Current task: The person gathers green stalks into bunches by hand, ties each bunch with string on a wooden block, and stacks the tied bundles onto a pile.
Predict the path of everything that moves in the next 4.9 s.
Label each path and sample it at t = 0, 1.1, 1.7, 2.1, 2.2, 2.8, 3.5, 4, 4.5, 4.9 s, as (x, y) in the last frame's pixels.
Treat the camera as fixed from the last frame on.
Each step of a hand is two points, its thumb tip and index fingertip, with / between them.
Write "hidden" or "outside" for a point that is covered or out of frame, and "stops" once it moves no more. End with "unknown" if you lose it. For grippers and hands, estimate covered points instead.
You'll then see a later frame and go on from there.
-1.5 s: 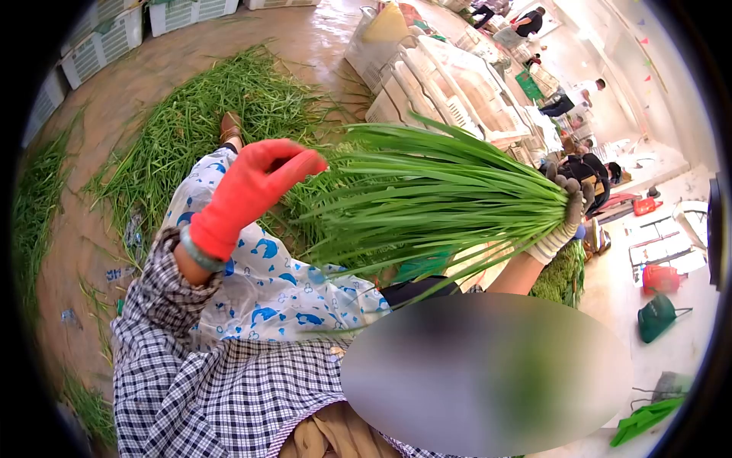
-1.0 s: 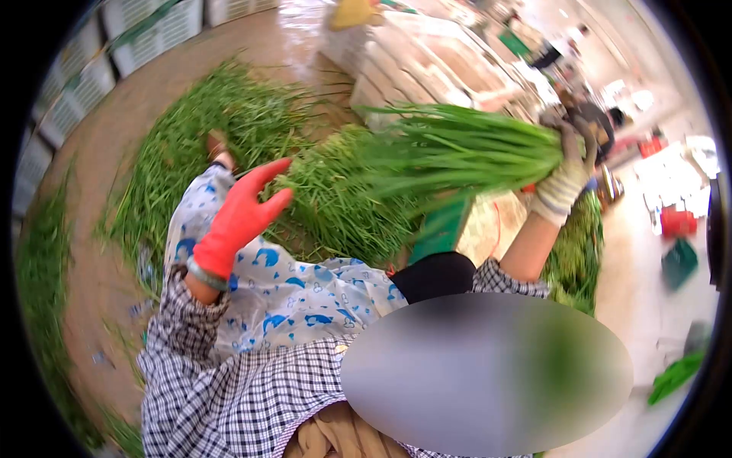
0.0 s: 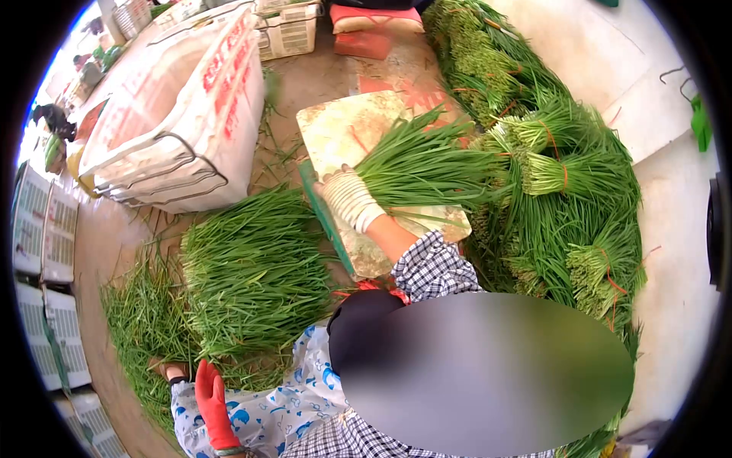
bunch of green stalks: (421, 169) (413, 167) (406, 171) stops
left hand: (217, 380)/(202, 361) (219, 371)/(201, 353) (283, 257)/(267, 213) (380, 182)/(361, 145) (387, 189)/(369, 153) (386, 182)/(370, 150) (378, 166)/(365, 150) (381, 169)/(365, 142) (376, 216)/(369, 155) (373, 204)/(367, 158)
right hand: (329, 192)/(324, 187) (321, 184)/(319, 182) (374, 228)/(379, 181) (417, 128)/(417, 124) (409, 122)/(406, 118) (415, 127)/(408, 120) (429, 136)/(430, 134) (396, 285)/(380, 256) (458, 243)/(464, 234) (475, 227)/(478, 227)

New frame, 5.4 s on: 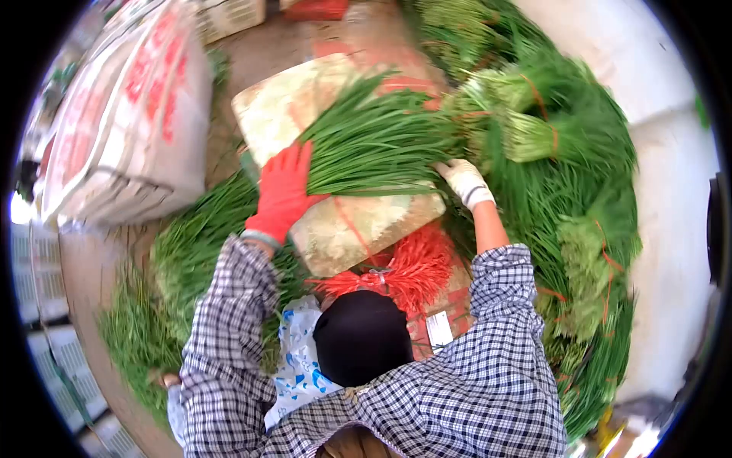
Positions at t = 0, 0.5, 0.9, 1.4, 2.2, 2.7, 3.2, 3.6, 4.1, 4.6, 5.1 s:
bunch of green stalks: hidden hidden hidden (189, 289) (202, 286) (199, 275) (192, 280) (192, 283) (198, 287) (174, 256) (147, 385)
left hand: (326, 193)/(311, 140) (325, 211)/(301, 158) (226, 319)/(199, 312) (204, 342)/(195, 371) (199, 322)/(197, 330) (161, 284)/(149, 294) (168, 276)/(157, 264) (166, 277)/(154, 285) (183, 280)/(167, 262) (104, 297)/(94, 269) (155, 400)/(142, 376)
right hand: (436, 164)/(444, 168) (411, 326)/(371, 287) (187, 286)/(168, 252) (198, 295)/(181, 258) (204, 257)/(205, 249) (195, 275)/(191, 257) (199, 284)/(199, 259) (203, 290)/(189, 247) (200, 299)/(196, 269) (157, 240)/(151, 224) (133, 382)/(127, 367)

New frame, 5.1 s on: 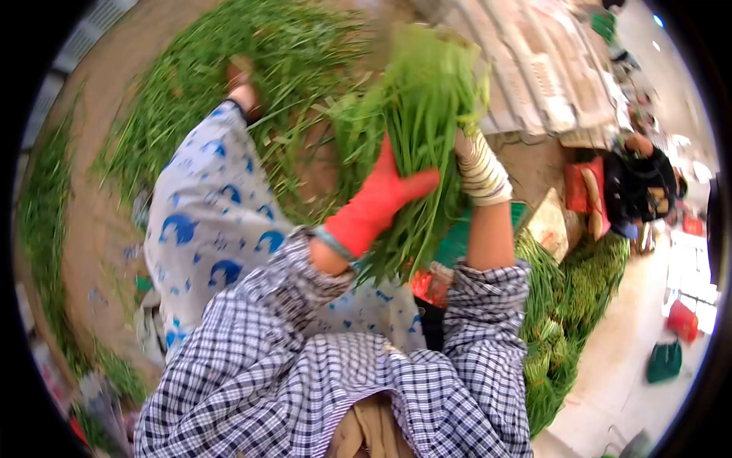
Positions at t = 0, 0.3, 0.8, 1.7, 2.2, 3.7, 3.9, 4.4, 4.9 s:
bunch of green stalks: (423, 143) (381, 178) (352, 200) (336, 191) (278, 240) (274, 284) (276, 284) (284, 289) (285, 285)
left hand: (437, 174)/(410, 120) (360, 160)/(390, 157) (324, 181)/(375, 177) (304, 289)/(294, 229) (248, 316)/(238, 259) (234, 314)/(261, 297) (237, 315)/(263, 300) (231, 318)/(256, 303) (233, 328)/(258, 305)
right hand: (442, 124)/(429, 99) (384, 197)/(398, 136) (338, 201)/(354, 164) (425, 121)/(397, 118) (332, 85)/(340, 78) (297, 167)/(292, 160) (332, 54)/(336, 44) (327, 220)/(326, 216) (364, 169)/(363, 169)

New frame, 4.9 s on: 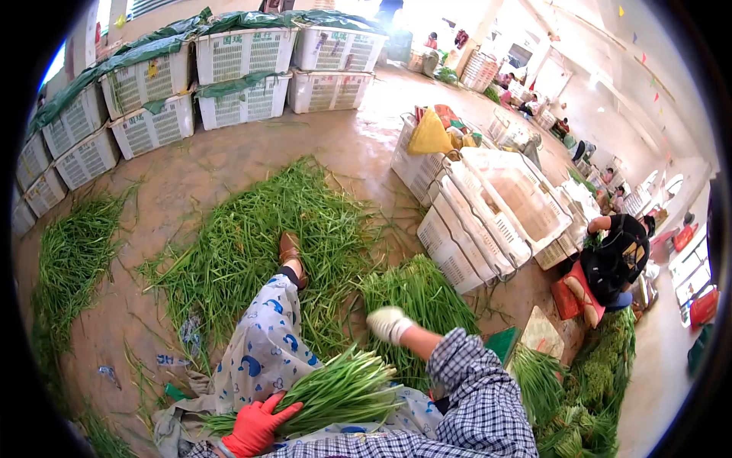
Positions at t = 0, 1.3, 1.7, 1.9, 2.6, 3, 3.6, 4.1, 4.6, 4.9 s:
bunch of green stalks: (326, 397) (304, 376) (307, 377) (308, 376) (315, 386) (325, 386) (332, 390) (312, 380) (303, 379) (303, 381)
left hand: (276, 427)/(304, 409) (289, 440)/(292, 417) (292, 442)/(288, 417) (297, 442)/(295, 416) (305, 437)/(300, 410) (301, 442)/(298, 407) (299, 443)/(303, 404) (289, 445)/(292, 416) (290, 440)/(292, 419) (288, 448)/(287, 419)
right hand: (377, 328)/(377, 328) (382, 294)/(374, 289) (353, 316)/(350, 316) (385, 292)/(379, 295) (327, 356)/(337, 343) (345, 266)/(350, 255) (343, 299)/(340, 267) (365, 290)/(358, 277) (344, 345)/(349, 333) (338, 357)/(333, 332)

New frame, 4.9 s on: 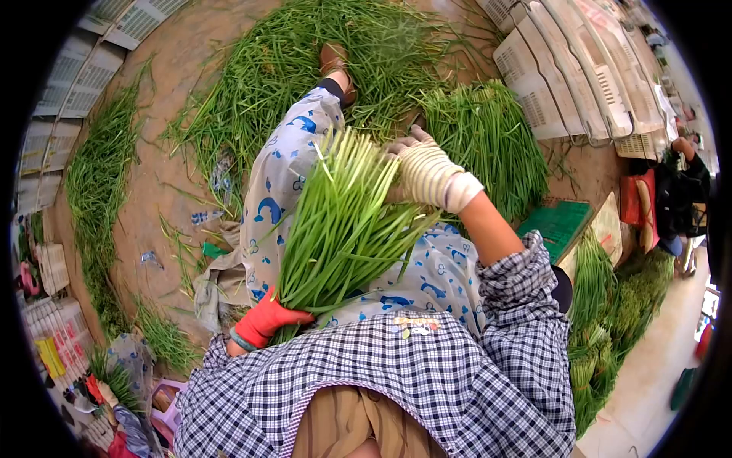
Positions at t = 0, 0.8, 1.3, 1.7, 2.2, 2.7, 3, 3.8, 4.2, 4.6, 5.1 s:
bunch of green stalks: (337, 227) (340, 224) (341, 226) (337, 213) (333, 212) (329, 212) (330, 213) (333, 214) (334, 212) (326, 213) (325, 211)
left hand: (311, 321)/(314, 279) (310, 318)/(313, 276) (301, 319)/(312, 291) (291, 310)/(322, 288) (298, 311)/(323, 281) (296, 307)/(323, 280) (293, 309)/(320, 293) (293, 307)/(323, 291) (295, 309)/(321, 287) (299, 309)/(322, 289) (301, 309)/(324, 289)
right hand: (385, 194)/(381, 158) (470, 18)/(469, 14) (464, 58)/(453, 56) (400, 203)/(392, 171) (394, 179)/(398, 162) (399, 169)/(419, 153) (399, 197)/(410, 176) (536, 117)/(505, 126) (407, 71)/(414, 59) (365, 234)/(359, 218) (366, 173)/(371, 153)

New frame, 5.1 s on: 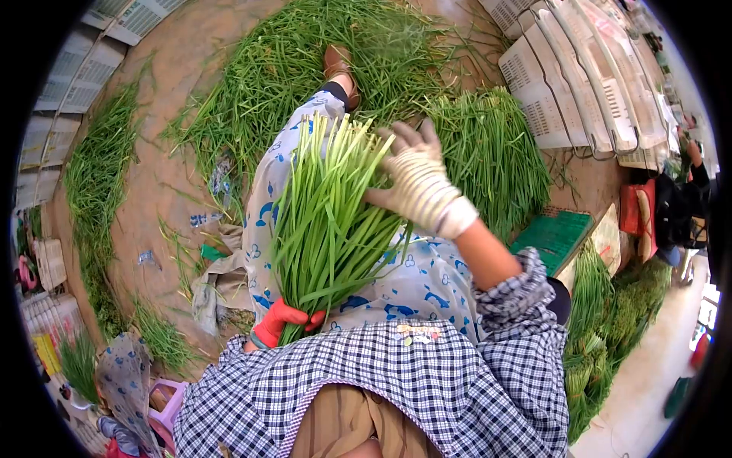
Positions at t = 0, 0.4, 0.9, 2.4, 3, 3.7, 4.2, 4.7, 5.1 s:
bunch of green stalks: (328, 220) (337, 222) (339, 219) (338, 222) (336, 224) (330, 236) (321, 242) (330, 237) (332, 244)
left hand: (304, 318)/(326, 298) (304, 318)/(327, 299) (308, 320)/(330, 298) (300, 319)/(323, 296) (296, 317)/(307, 316) (281, 320)/(280, 275) (373, 211)/(355, 114) (354, 166)/(343, 108) (371, 179)/(373, 111)
right hand: (371, 183)/(377, 163) (442, 41)/(455, 29) (421, 73)/(423, 65) (492, 55)/(515, 50) (466, 165)/(481, 133) (431, 167)/(377, 159) (379, 156)/(362, 145) (387, 156)/(370, 150) (372, 164)/(370, 147)

